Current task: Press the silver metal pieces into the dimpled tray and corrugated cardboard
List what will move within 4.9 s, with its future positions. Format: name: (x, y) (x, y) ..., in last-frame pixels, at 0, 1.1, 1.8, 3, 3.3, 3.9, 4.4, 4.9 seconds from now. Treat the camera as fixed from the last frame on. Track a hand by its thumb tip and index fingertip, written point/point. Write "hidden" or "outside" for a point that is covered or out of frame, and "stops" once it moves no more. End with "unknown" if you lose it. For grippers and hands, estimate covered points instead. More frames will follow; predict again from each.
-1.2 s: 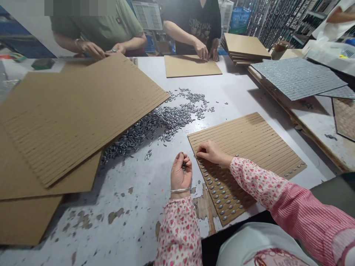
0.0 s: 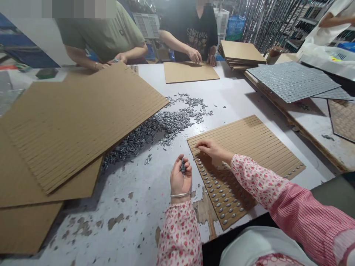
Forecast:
small silver metal piece: hidden hidden (190, 158) (188, 151) (192, 146) (193, 148) hidden hidden
small silver metal piece: hidden hidden hidden hidden hidden hidden (186, 157) (192, 145)
right hand: (198, 148)/(195, 148) (197, 152)/(195, 153) (190, 156)/(190, 157) (188, 148)/(190, 149) (193, 145)/(193, 147) (193, 147)/(193, 148) (187, 156)/(186, 155) (193, 143)/(192, 144)

